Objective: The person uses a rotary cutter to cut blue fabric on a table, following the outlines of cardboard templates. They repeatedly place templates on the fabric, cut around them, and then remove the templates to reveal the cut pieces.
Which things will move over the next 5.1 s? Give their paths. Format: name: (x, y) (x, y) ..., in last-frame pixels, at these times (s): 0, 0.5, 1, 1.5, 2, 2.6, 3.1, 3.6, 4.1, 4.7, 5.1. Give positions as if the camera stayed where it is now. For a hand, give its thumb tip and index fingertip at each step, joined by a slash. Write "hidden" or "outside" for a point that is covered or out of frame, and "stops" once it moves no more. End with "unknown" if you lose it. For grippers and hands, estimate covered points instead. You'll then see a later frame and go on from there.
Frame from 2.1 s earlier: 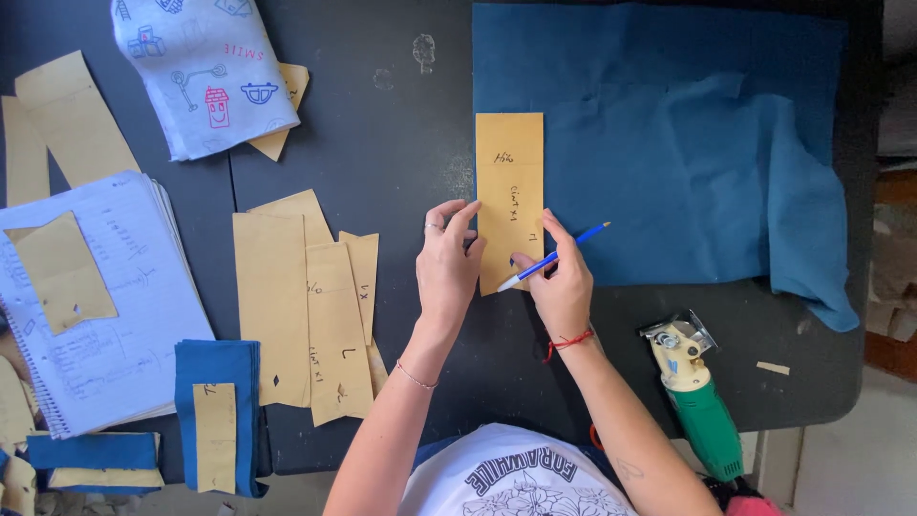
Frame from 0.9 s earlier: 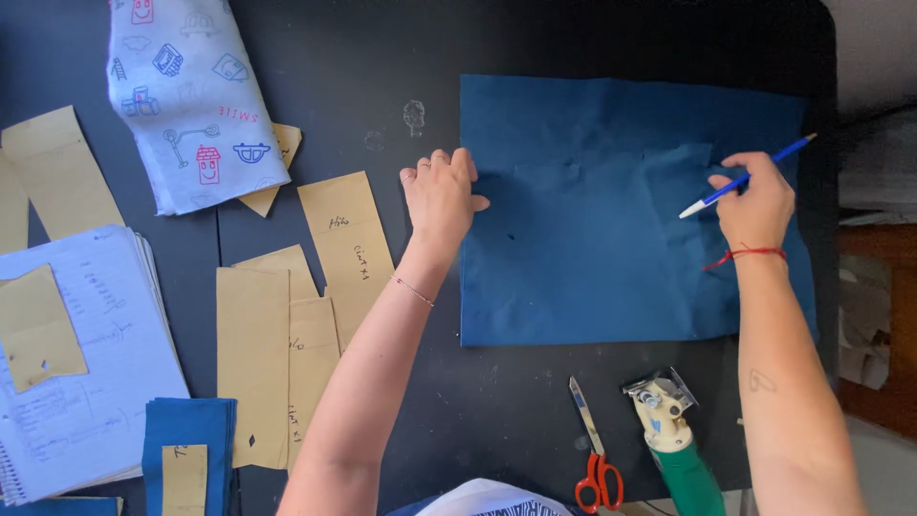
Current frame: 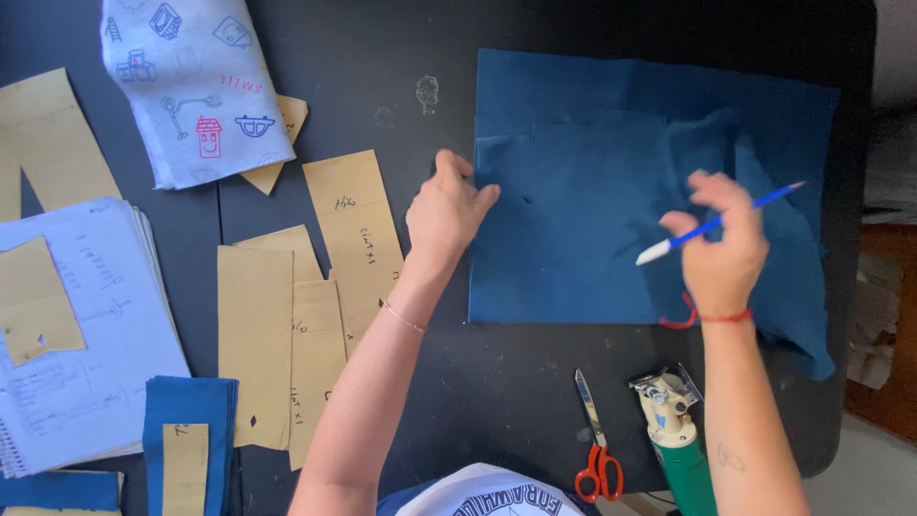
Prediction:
cardboard template marked M: (358, 236) (358, 236) (358, 236) (358, 236) (358, 236) (358, 236) (358, 236) (362, 244) (493, 277) (501, 256) (503, 255)
blue pen with white cap: (716, 224) (631, 337) (632, 351) (699, 206) (752, 152) (662, 183) (534, 288) (530, 233) (606, 365) (553, 310) (554, 312)
left hand: (492, 190)/(463, 175) (483, 307)/(469, 306) (476, 332)/(458, 314) (477, 280)/(458, 272) (497, 184)/(489, 165) (566, 257)/(574, 237) (409, 241)/(396, 197) (372, 243)/(301, 184) (468, 252)/(438, 199) (480, 243)/(493, 200) (491, 246)/(511, 214)
right hand: (670, 209)/(695, 198) (603, 329)/(604, 323) (608, 342)/(610, 343) (668, 194)/(687, 177) (716, 151)/(726, 142) (617, 172)/(641, 155) (501, 278)/(489, 249) (496, 216)/(503, 217) (562, 356)/(575, 342) (521, 304)/(536, 287) (522, 303)/(542, 286)

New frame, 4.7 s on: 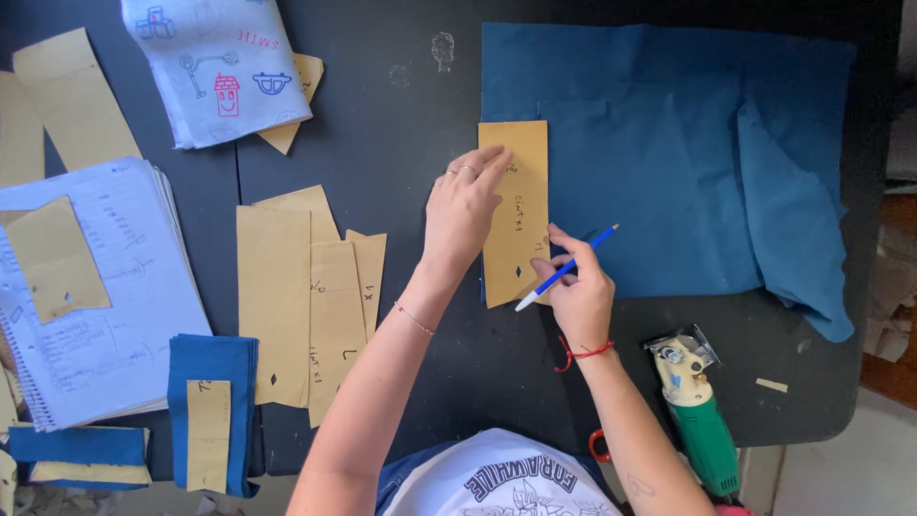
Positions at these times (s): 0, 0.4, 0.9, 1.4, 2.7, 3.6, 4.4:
cardboard template marked M: (514, 214) (516, 213) (514, 212) (515, 213) (515, 213) (340, 124) (352, 135)
blue pen with white cap: (566, 268) (567, 271) (597, 263) (559, 119) (584, 374) (562, 370) (562, 370)
green electric rotary cutter: (696, 409) (696, 409) (696, 409) (696, 409) (696, 409) (698, 444) (562, 397)
left hand: (493, 200)/(506, 154) (504, 204)/(524, 170) (512, 203)/(528, 170) (536, 227)/(539, 150) (518, 263)/(545, 152) (344, 238)/(379, 203) (512, 329)/(526, 296)
right hand: (535, 259)/(550, 241) (535, 259)/(556, 240) (594, 235)/(598, 203) (515, 118)/(518, 112) (560, 355)/(559, 346) (683, 439)/(707, 415) (535, 393)/(573, 374)

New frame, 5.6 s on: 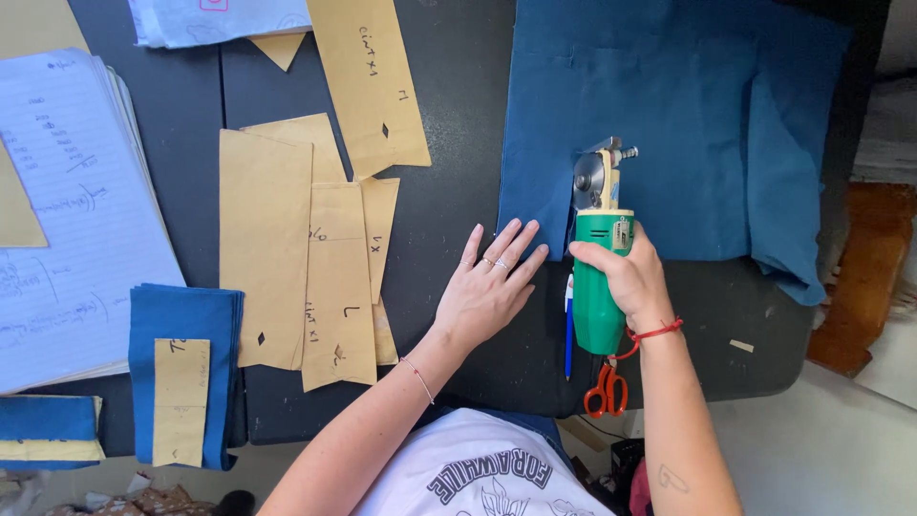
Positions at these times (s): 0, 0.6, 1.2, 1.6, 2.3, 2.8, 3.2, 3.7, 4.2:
green electric rotary cutter: (600, 247) (609, 164) (670, 139) (686, 90) (628, 57) (629, 111) (725, 322) (730, 352) (747, 355)
blue fabric strip: hidden hidden (532, 162) (532, 162) (529, 165) (521, 149) outside (388, 48) outside
left hand: (529, 285)/(549, 248) (526, 285)/(551, 253) (495, 269)/(503, 259) (502, 265)/(504, 262) (500, 268)/(506, 263) (487, 137)/(504, 145) (419, 25)/(432, 30) (392, 93)/(336, 68) (405, 6)/outside
right hand: (558, 243)/(592, 232) (550, 159)/(585, 152) (652, 174)/(655, 133) (681, 132)/(663, 81) (631, 102)/(608, 46) (612, 148)/(622, 86) (696, 341)/(734, 313) (695, 355)/(753, 359) (698, 341)/(767, 335)

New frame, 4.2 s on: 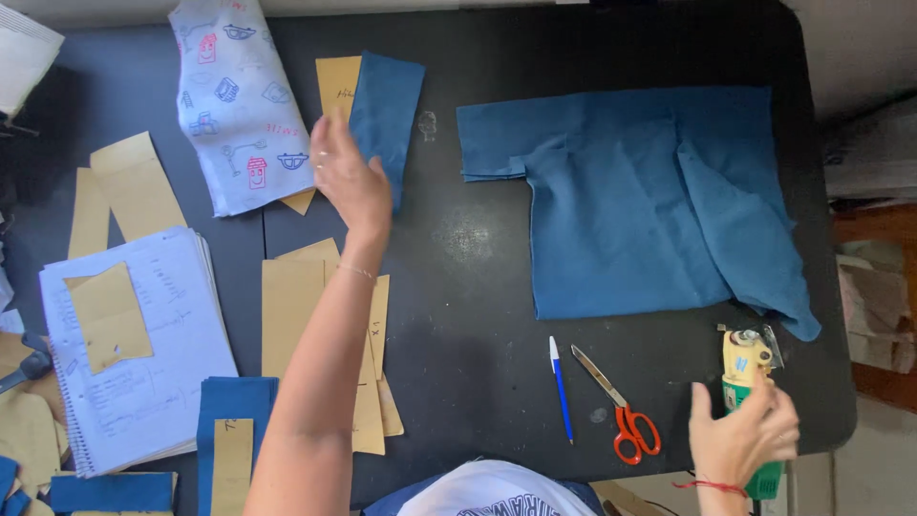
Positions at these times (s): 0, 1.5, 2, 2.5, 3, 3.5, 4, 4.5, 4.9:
blue pen with white cap: (560, 388) (374, 385) (413, 354) (363, 391) (401, 380) (399, 387) (427, 361) (416, 382) (411, 395)
cardboard template marked 2XL: (289, 322) (257, 348) (372, 349) (318, 387) (172, 472) (220, 466) stops
cardboard template marked L: (365, 387) (365, 387) (365, 387) (365, 387) (365, 387) (336, 362) (402, 329) (396, 345) (385, 361)
cardboard template marked 4: (318, 254) (318, 254) (318, 254) (318, 254) (318, 254) (318, 254) (318, 254) (333, 339) (314, 348)
small notched cardboard template: (380, 315) (380, 315) (380, 315) (380, 315) (380, 315) (380, 315) (374, 326) (367, 338) (383, 321)
left hand: (373, 163)/(337, 114) (262, 400)/(216, 363) (296, 392)/(277, 368) (287, 429)/(264, 391) (107, 513)/(104, 473) (329, 422)/(272, 391) (337, 409)/(324, 397) (318, 412)/(298, 389) (330, 419)/(268, 390)
right hand: (695, 392)/(757, 377) (333, 397)/(345, 369) (379, 356)/(386, 342) (319, 404)/(326, 388) (364, 394)/(362, 374) (369, 395)/(365, 373) (396, 358)/(400, 361) (386, 370)/(380, 376) (376, 382)/(374, 390)

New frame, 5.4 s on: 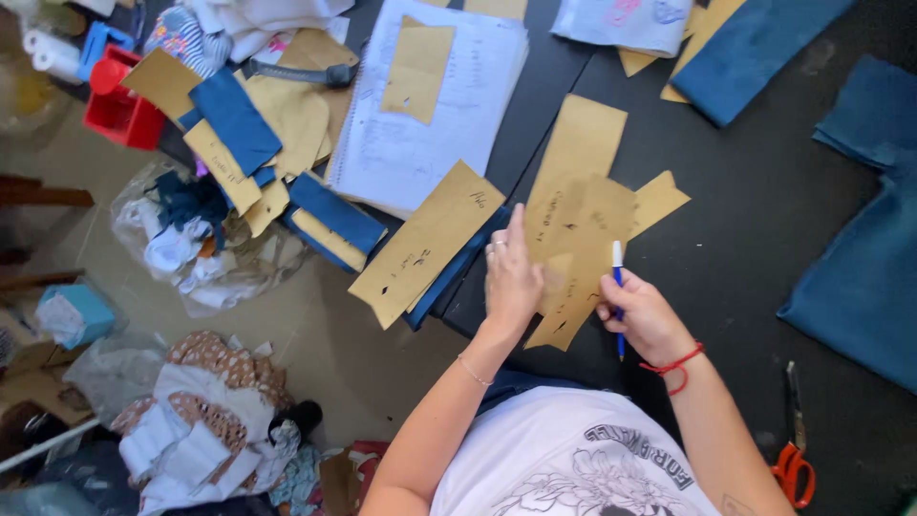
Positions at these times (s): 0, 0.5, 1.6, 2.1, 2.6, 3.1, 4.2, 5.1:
blue pen with white cap: (618, 298) (912, 322) outside (916, 288) outside outside outside (908, 461)
cardboard template marked L: (580, 262) (882, 273) (902, 255) (889, 251) (880, 255) (881, 260) (881, 260) outside
left hand: (534, 271)/(516, 207) (607, 271)/(638, 241) (837, 276)/(888, 251) (820, 279)/(877, 246) (856, 288)/outside (904, 238)/outside (836, 306)/outside (855, 140)/outside
right hand: (605, 276)/(596, 282) (883, 301)/(910, 295) (912, 275)/outside (908, 270)/outside outside outside outside/(912, 411) outside

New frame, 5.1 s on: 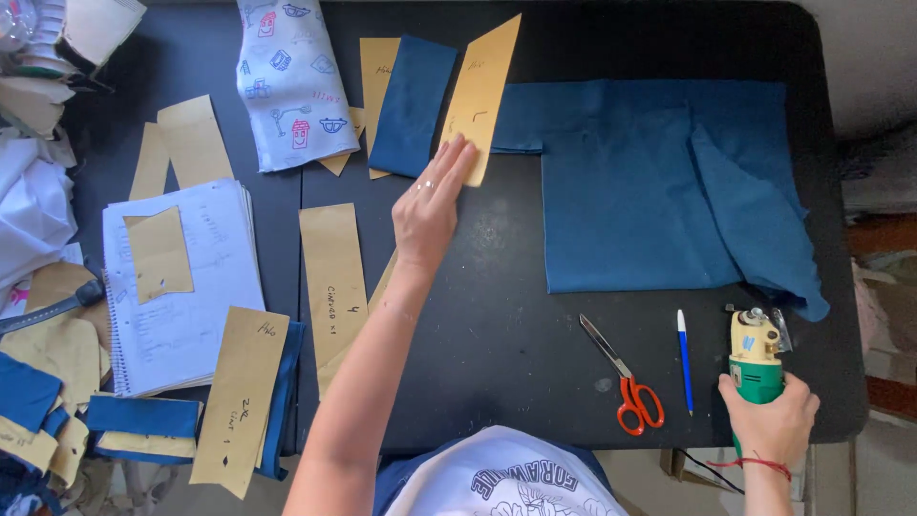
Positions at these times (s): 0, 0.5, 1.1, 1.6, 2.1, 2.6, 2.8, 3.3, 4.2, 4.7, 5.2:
green electric rotary cutter: (757, 380) (732, 402) (646, 354) (642, 326) (633, 271) (627, 213) (625, 189) (650, 169) (638, 130) (603, 124) (646, 177)
blue fabric strip: hidden hidden hidden hidden hidden hidden hidden (563, 200) (563, 199) (560, 201) (551, 230)
left hand: (449, 169)/(471, 148) (483, 164)/(443, 112) (576, 280)/(591, 272) (572, 292)/(589, 276) (573, 290)/(589, 276) (576, 287)/(588, 275) (575, 279)/(582, 271) (554, 266)/(561, 270) (554, 266)/(561, 263) (552, 267)/(558, 269) (535, 296)/(549, 301)
right hand: (726, 381)/(778, 381) (728, 395)/(712, 373) (624, 347)/(640, 335) (607, 316)/(641, 309) (592, 267)/(622, 262) (584, 211)/(610, 211) (579, 189)/(606, 189) (621, 182)/(634, 169) (652, 151)/(631, 126) (609, 146)/(594, 116) (654, 200)/(641, 168)

